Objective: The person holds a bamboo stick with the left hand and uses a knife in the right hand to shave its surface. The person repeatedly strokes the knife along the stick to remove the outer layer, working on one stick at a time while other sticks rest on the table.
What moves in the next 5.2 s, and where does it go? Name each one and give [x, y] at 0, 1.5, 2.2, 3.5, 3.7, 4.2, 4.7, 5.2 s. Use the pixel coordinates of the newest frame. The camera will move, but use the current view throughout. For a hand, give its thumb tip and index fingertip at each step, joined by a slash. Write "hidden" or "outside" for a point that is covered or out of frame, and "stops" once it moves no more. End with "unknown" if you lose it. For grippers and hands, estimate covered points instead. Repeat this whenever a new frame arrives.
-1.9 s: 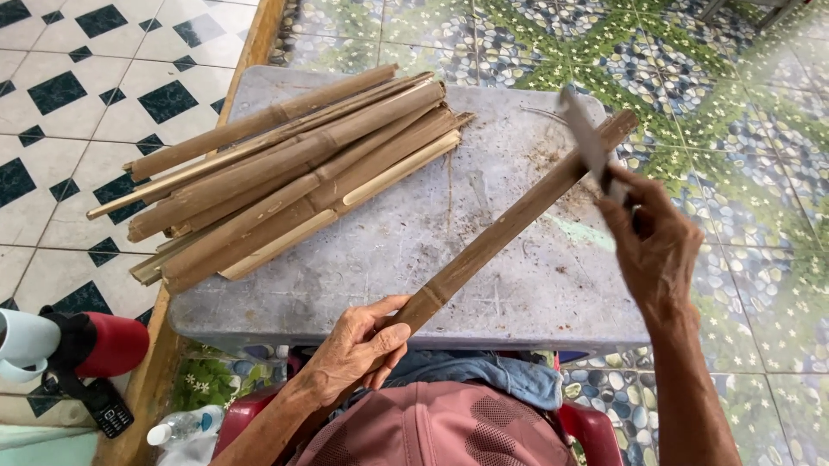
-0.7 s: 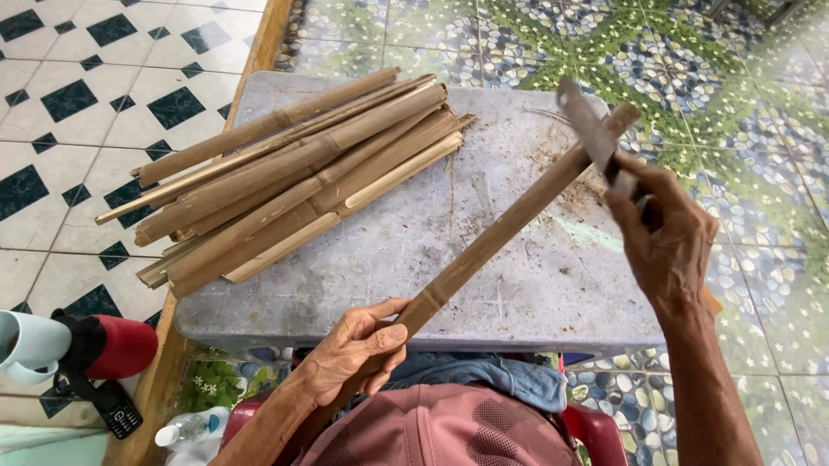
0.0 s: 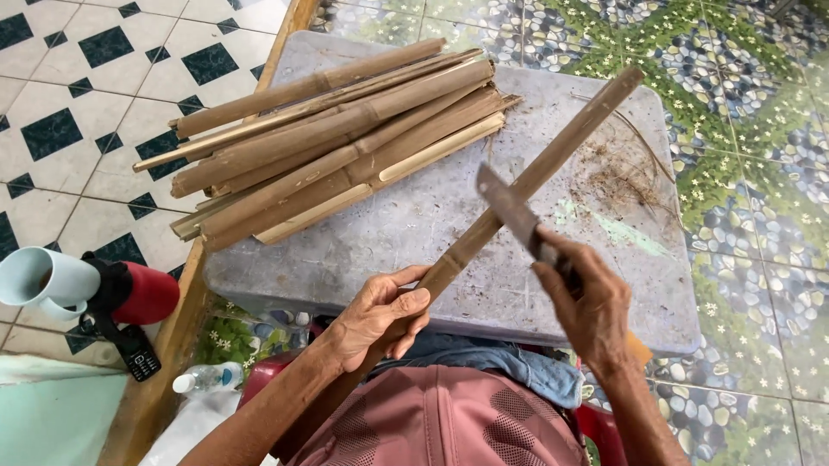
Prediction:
split bamboo stick: [453, 260] [464, 277] [466, 276] [460, 270] [461, 271] [441, 260] stops
knife with wooden handle: [552, 255] [661, 198] [650, 204] [651, 175] [627, 196] [557, 254] [548, 259] [540, 263]
left hand: [426, 293]/[449, 279] [442, 308]/[459, 286] [441, 307]/[459, 295] [435, 303]/[455, 289] [438, 305]/[458, 290] [427, 296]/[439, 282] stops
right hand: [540, 271]/[546, 247] [648, 200]/[661, 175] [640, 205]/[650, 184] [640, 179]/[649, 150] [622, 208]/[630, 185] [535, 255]/[542, 225] [525, 258]/[531, 228] [518, 263]/[528, 227]

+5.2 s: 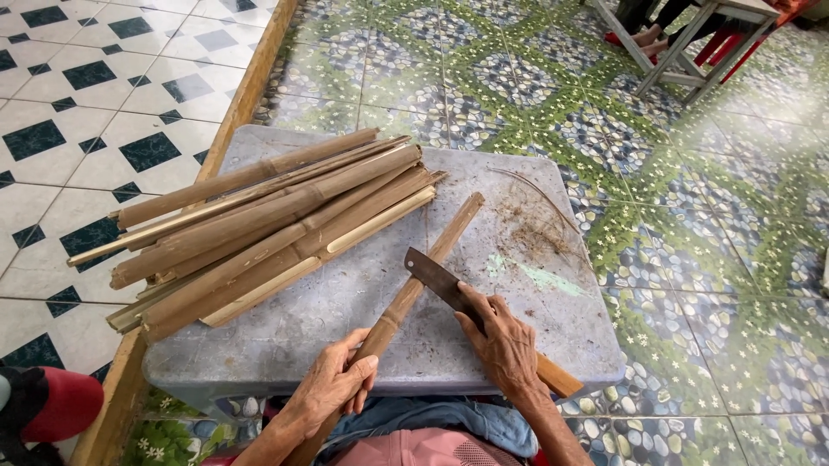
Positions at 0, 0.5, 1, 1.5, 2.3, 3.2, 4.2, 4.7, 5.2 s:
knife with wooden handle: [479, 313] [480, 314] [480, 314] [480, 313] [457, 298] [467, 323] [468, 310] [461, 314] [460, 314]
left hand: [376, 360]/[388, 339] [375, 359]/[387, 340] [376, 360]/[387, 339] [375, 363]/[388, 340] [371, 355]/[389, 322] stops
right hand: [460, 316]/[465, 282] [459, 317]/[463, 284] [459, 317]/[463, 284] [460, 317]/[463, 283] [433, 303]/[432, 266] [447, 327]/[448, 292] [446, 311]/[449, 278] [439, 317]/[441, 284] [438, 318]/[440, 284]

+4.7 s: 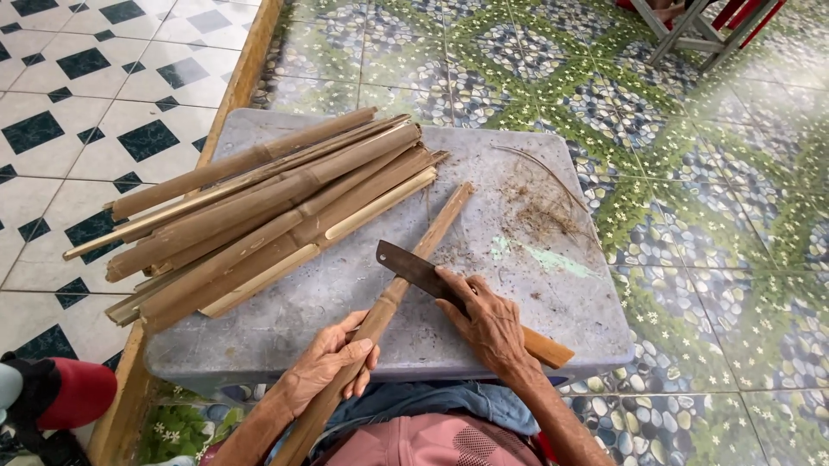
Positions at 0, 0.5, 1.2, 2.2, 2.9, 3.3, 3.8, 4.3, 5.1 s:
knife with wooden handle: [464, 299] [463, 299] [462, 299] [463, 299] [463, 298] [459, 301] [483, 278] [487, 268] [491, 255]
left hand: [373, 342]/[385, 310] [374, 343]/[387, 314] [374, 343]/[387, 314] [374, 343]/[387, 315] [373, 342]/[388, 314] [375, 345]/[387, 310] [377, 357]/[393, 315] stops
right hand: [442, 302]/[442, 268] [441, 303]/[442, 269] [441, 302]/[441, 269] [439, 304]/[441, 269] [439, 304]/[441, 269] [441, 306]/[440, 273] [464, 286]/[465, 254] [468, 275]/[469, 243] [472, 265]/[473, 235]

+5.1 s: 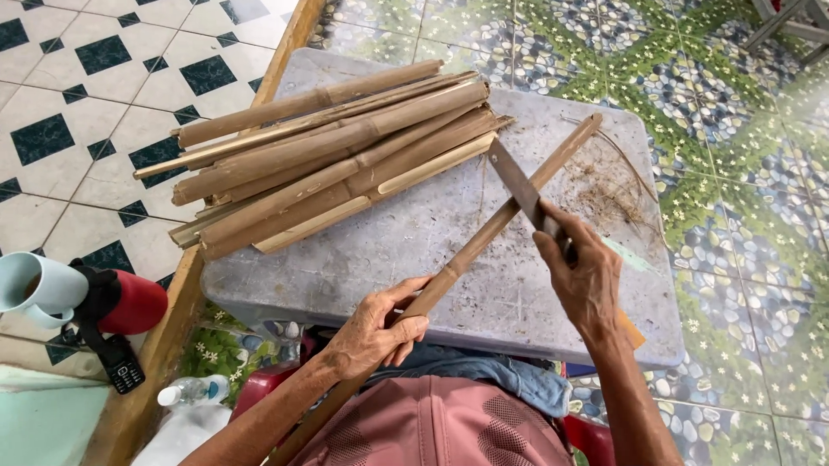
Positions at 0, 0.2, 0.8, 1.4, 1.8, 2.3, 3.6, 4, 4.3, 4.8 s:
knife with wooden handle: [556, 234] [541, 252] [594, 161] [623, 94] [558, 225] [536, 245] [524, 258] [516, 255] [530, 239] [539, 228]
left hand: [427, 321]/[444, 281] [426, 319]/[443, 279] [425, 311]/[437, 268] [424, 305]/[433, 265] [425, 306]/[434, 262] [432, 309]/[440, 265] [422, 314]/[440, 274] stops
right hand: [533, 242]/[539, 211] [524, 257]/[528, 225] [582, 162]/[591, 138] [612, 95]/[626, 66] [535, 222]/[541, 189] [513, 248]/[519, 212] [506, 266]/[506, 235] [499, 259]/[498, 232] [517, 246]/[518, 215] [528, 232]/[532, 205]

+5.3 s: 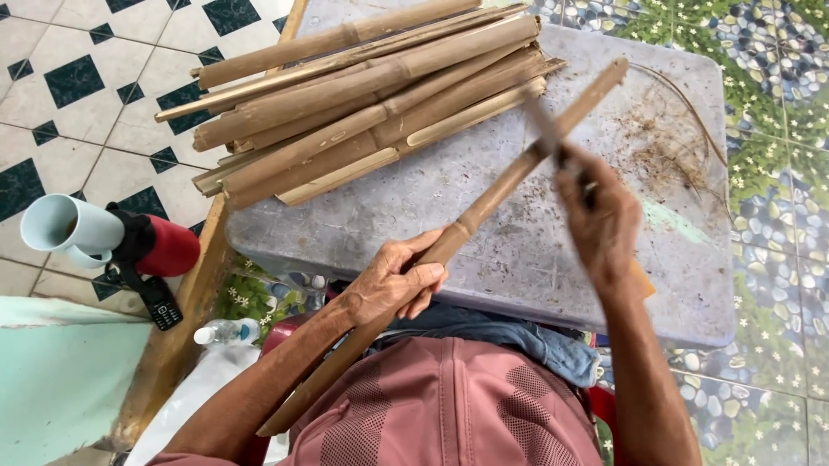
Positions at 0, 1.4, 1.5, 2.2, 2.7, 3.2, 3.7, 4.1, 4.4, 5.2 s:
split bamboo stick: [461, 229] [468, 243] [469, 244] [473, 247] [473, 242] [470, 242] [474, 243] [472, 234] [474, 243] [477, 240]
knife with wooden handle: [576, 175] [603, 216] [605, 222] [586, 226] [573, 230] [553, 237] [532, 256] [574, 240] [583, 257] [559, 263]
left hand: [443, 268]/[463, 228] [448, 283]/[467, 239] [449, 284]/[467, 240] [451, 284]/[475, 242] [450, 282]/[470, 239] [448, 279]/[468, 238] [451, 281]/[473, 242] stops
right hand: [560, 175]/[566, 150] [610, 181]/[577, 190] [607, 181]/[583, 192] [576, 195]/[568, 216] [564, 196]/[559, 222] [542, 214]/[534, 234] [518, 235]/[519, 264] [558, 215]/[560, 231] [567, 220]/[566, 236] [543, 235]/[535, 246]

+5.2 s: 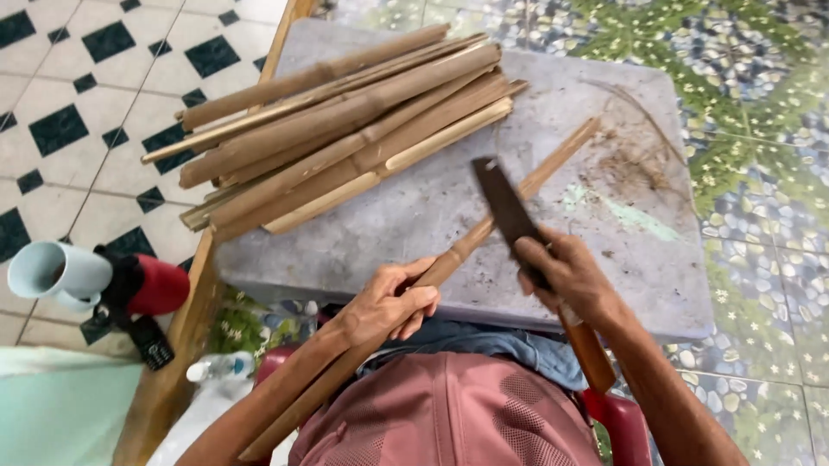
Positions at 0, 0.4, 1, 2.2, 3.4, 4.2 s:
knife with wooden handle: [538, 268] [514, 288] [513, 275] [513, 266] [490, 276] [497, 280]
left hand: [434, 292]/[455, 258] [436, 291]/[450, 254] [430, 287]/[447, 254] [429, 286]/[447, 252] [432, 296]/[446, 252] [419, 282]/[449, 259]
right hand: [520, 243]/[514, 254] [495, 267]/[491, 281] [497, 255]/[495, 268] [497, 248]/[496, 263] [474, 272]/[478, 287] [486, 270]/[481, 280]

